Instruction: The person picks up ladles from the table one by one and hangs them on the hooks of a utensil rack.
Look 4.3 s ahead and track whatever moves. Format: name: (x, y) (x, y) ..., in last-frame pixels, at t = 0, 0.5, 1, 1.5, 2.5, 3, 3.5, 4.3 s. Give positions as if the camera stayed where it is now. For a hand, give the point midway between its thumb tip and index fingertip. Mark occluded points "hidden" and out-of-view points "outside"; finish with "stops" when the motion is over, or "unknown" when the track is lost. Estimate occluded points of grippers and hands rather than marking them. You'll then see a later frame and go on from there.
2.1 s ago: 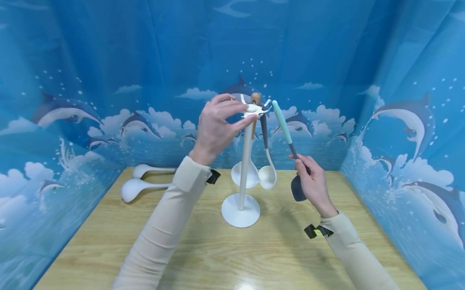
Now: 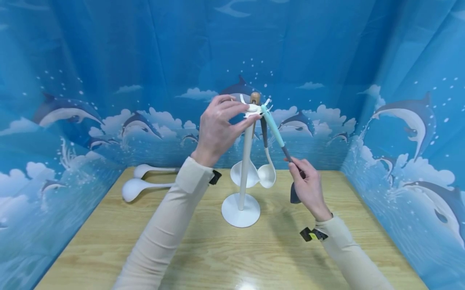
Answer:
dark ladle with mint green handle: (286, 151) (282, 153) (277, 154) (273, 155) stops
right hand: (287, 161) (282, 163) (276, 165) (271, 166) (276, 152) (277, 129) (264, 108) (256, 110)

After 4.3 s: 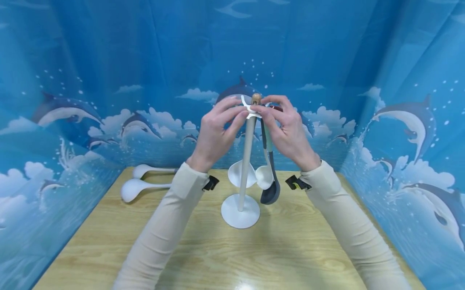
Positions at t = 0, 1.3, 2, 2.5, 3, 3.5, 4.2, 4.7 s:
white ladle with wooden handle: (161, 186) (161, 186) (161, 186) (166, 185) (167, 186) (168, 191) (182, 174) (192, 166)
left hand: (248, 111) (215, 146) (202, 174) (180, 184) (171, 187) (167, 194) (182, 174) (193, 163)

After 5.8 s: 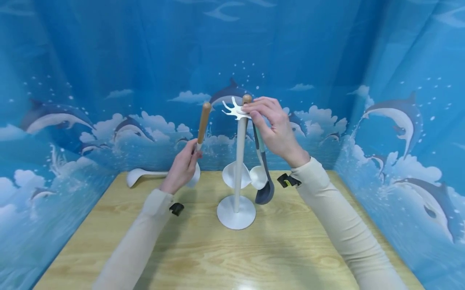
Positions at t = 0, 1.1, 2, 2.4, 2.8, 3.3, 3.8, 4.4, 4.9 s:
white ladle with wooden handle: (198, 149) (210, 146) (217, 146) (221, 147) stops
left hand: (200, 145) (214, 142) (220, 145) (225, 146) (226, 147) (227, 147) (219, 142) (207, 145) (195, 162)

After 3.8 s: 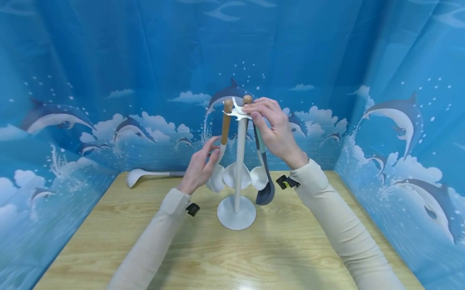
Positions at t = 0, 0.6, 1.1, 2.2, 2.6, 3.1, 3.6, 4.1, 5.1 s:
white ladle with gray handle: (162, 174) (162, 174) (162, 174) (162, 173) (162, 174) (160, 179) (160, 182) (163, 172) (170, 163)
left hand: (220, 143) (208, 146) (196, 162) (169, 176) (167, 178) (167, 179) (168, 180) (172, 170) (176, 156)

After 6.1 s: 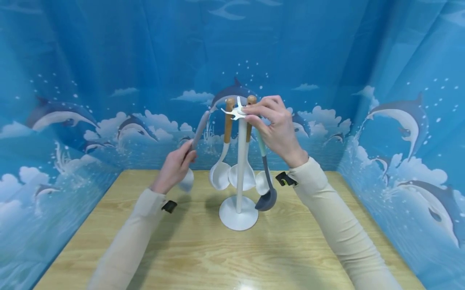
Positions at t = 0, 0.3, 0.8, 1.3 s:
white ladle with gray handle: (190, 152) (196, 150) (200, 149) hidden
left hand: (197, 150) (203, 144) (208, 143) unknown

